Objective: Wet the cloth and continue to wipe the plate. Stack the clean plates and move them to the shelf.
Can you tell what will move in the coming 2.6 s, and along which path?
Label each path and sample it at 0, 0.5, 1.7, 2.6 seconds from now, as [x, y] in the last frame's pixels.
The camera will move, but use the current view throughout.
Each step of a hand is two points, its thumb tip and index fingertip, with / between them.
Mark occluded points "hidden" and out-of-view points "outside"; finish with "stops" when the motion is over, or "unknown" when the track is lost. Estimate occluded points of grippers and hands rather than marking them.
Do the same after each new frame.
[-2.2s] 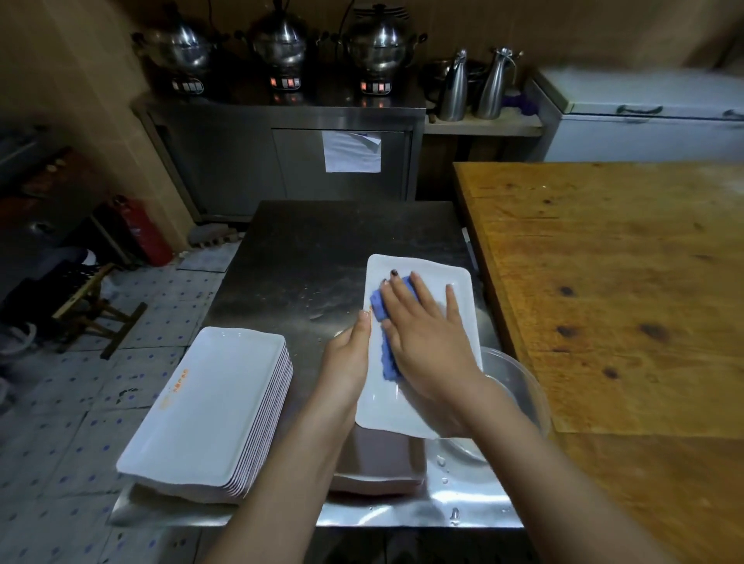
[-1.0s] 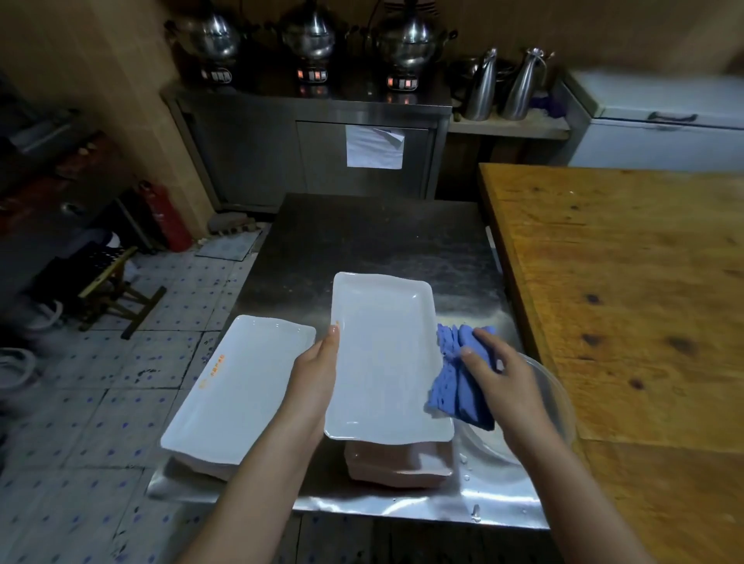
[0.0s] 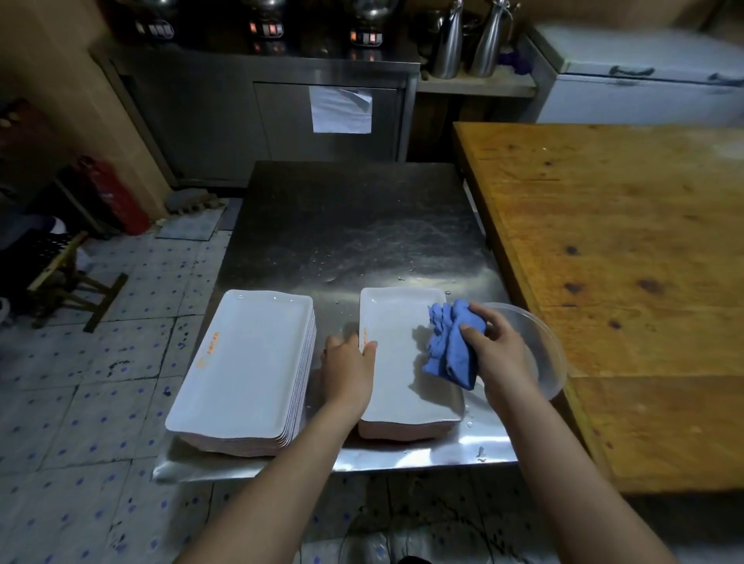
blue cloth: [453, 342] [455, 294] [473, 292] [473, 292]
left hand: [369, 340]/[361, 344] [377, 299]/[369, 294] [347, 261]/[338, 255] [175, 365]/[178, 351]
right hand: [463, 327]/[465, 305] [458, 287]/[464, 256] [447, 263]/[454, 243] [283, 363]/[302, 325]

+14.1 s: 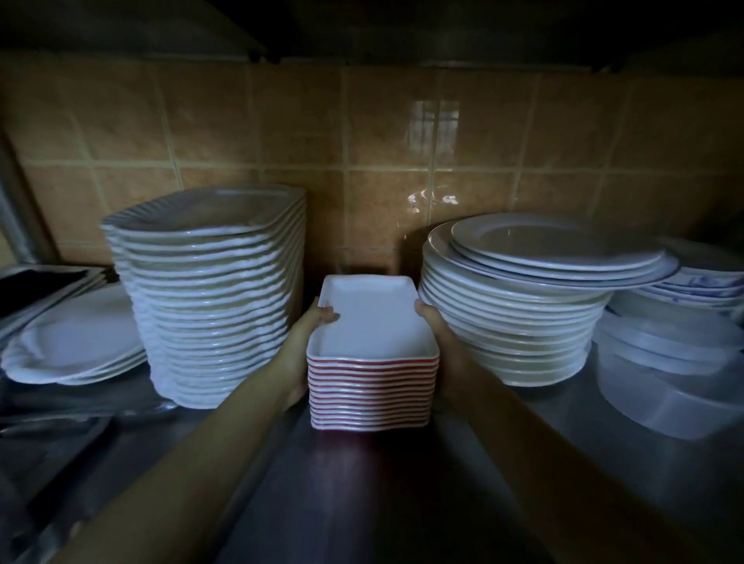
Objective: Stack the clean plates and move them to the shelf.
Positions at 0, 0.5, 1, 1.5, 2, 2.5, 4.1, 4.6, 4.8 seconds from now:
stack of red-and-white rectangular plates: [372, 349] [371, 359] [371, 331] [368, 305] [365, 294] [365, 294] hidden hidden hidden
left hand: [341, 313]/[349, 311] [350, 356]/[334, 352] [358, 324]/[321, 352] [352, 301]/[311, 330] [347, 289]/[310, 321] [345, 292]/[318, 318] unknown
right hand: [410, 303]/[386, 318] [407, 362]/[398, 394] [389, 338]/[388, 347] [381, 306]/[395, 323] [377, 297]/[383, 311] [374, 307]/[378, 319] unknown

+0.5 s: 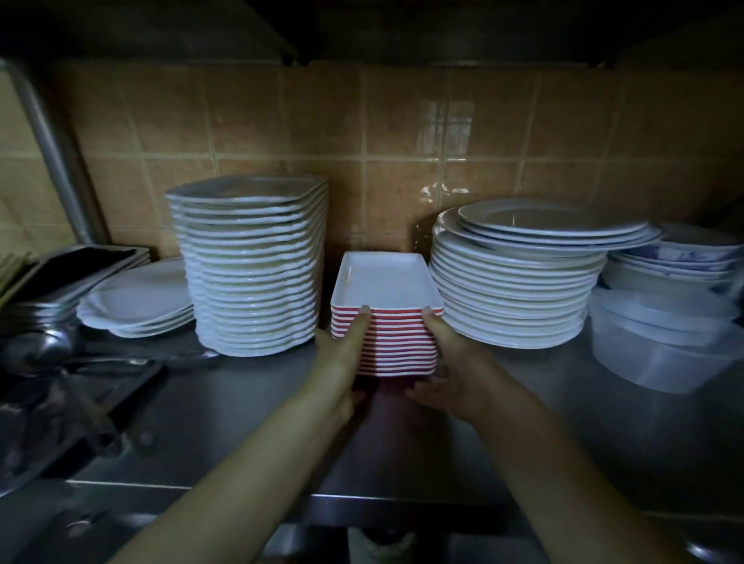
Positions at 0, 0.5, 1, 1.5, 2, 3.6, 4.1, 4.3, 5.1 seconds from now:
stack of red-and-white rectangular plates: [385, 312] [384, 295] [382, 277] [380, 270] [379, 268] hidden hidden hidden hidden
left hand: [367, 306]/[352, 309] [373, 288]/[340, 317] [368, 272]/[331, 301] [363, 264]/[330, 295] [362, 266]/[337, 291] unknown
right hand: [416, 314]/[408, 342] [401, 298]/[399, 309] [394, 275]/[407, 295] [390, 270]/[396, 286] [387, 277]/[391, 291] unknown

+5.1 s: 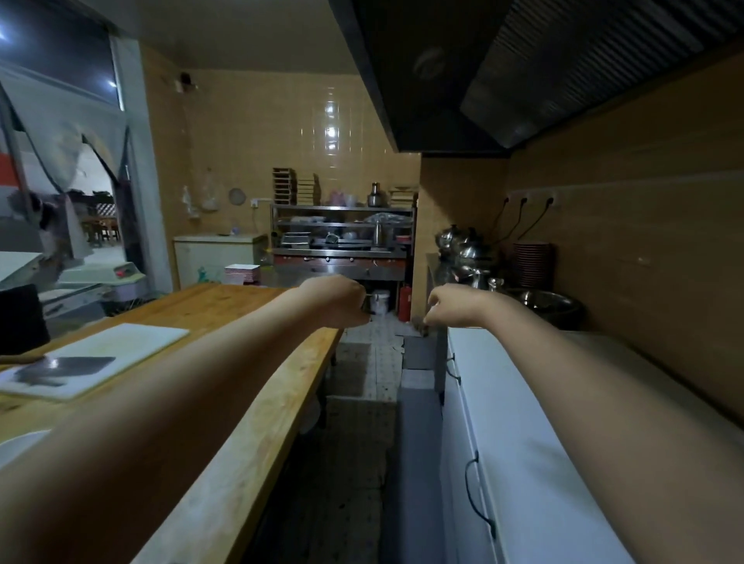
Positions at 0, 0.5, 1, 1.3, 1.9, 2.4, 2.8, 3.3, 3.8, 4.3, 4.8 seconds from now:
left hand: [366, 311]/[357, 308] [355, 257]/[348, 258] [373, 253]/[367, 255] [381, 240]/[376, 243] [384, 233]/[380, 234] [387, 231]/[385, 231] [380, 223]/[376, 224] [363, 222]/[359, 222] [344, 220]/[341, 220] [323, 219]/[318, 220] [288, 218]/[283, 219]
right hand: [425, 317]/[432, 314] [393, 265]/[398, 268] [398, 254]/[402, 257] [407, 244]/[413, 247] [399, 236]/[402, 236] [397, 232]/[400, 232] [392, 227]/[394, 227] [373, 223]/[374, 224] [353, 221]/[353, 221] [326, 221]/[325, 223] [288, 221]/[285, 221]

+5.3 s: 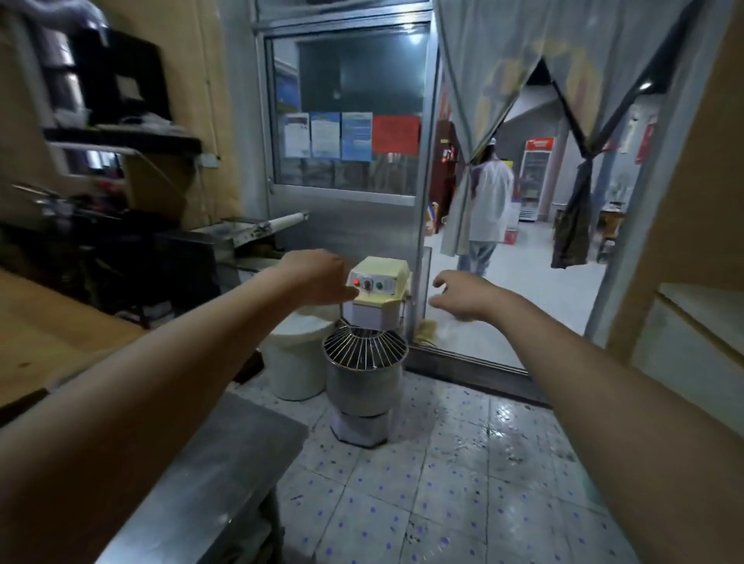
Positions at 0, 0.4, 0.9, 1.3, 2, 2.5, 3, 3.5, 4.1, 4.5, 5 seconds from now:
white rectangular plate: [147, 374] [147, 374] [147, 374] [147, 374] [147, 374] [147, 374] [147, 374] [147, 374] [147, 374] [137, 393] [139, 391]
left hand: [360, 288]/[338, 283] [349, 249]/[330, 250] [310, 214]/[296, 219] [278, 216]/[263, 217] [228, 223]/[220, 228] [156, 214]/[143, 219] [121, 232]/[115, 240] [136, 293]/[130, 303] [146, 378]/[138, 392] [152, 391]/[136, 420] [161, 389]/[129, 426]
right hand: [430, 297]/[433, 289] [397, 254]/[398, 250] [344, 224]/[340, 224] [306, 212]/[300, 212] [229, 215]/[210, 208] [146, 210]/[120, 203] [90, 244]/[55, 240] [102, 303]/[69, 309] [126, 358]/[134, 360] [129, 379]/[135, 394] [130, 380]/[129, 389]

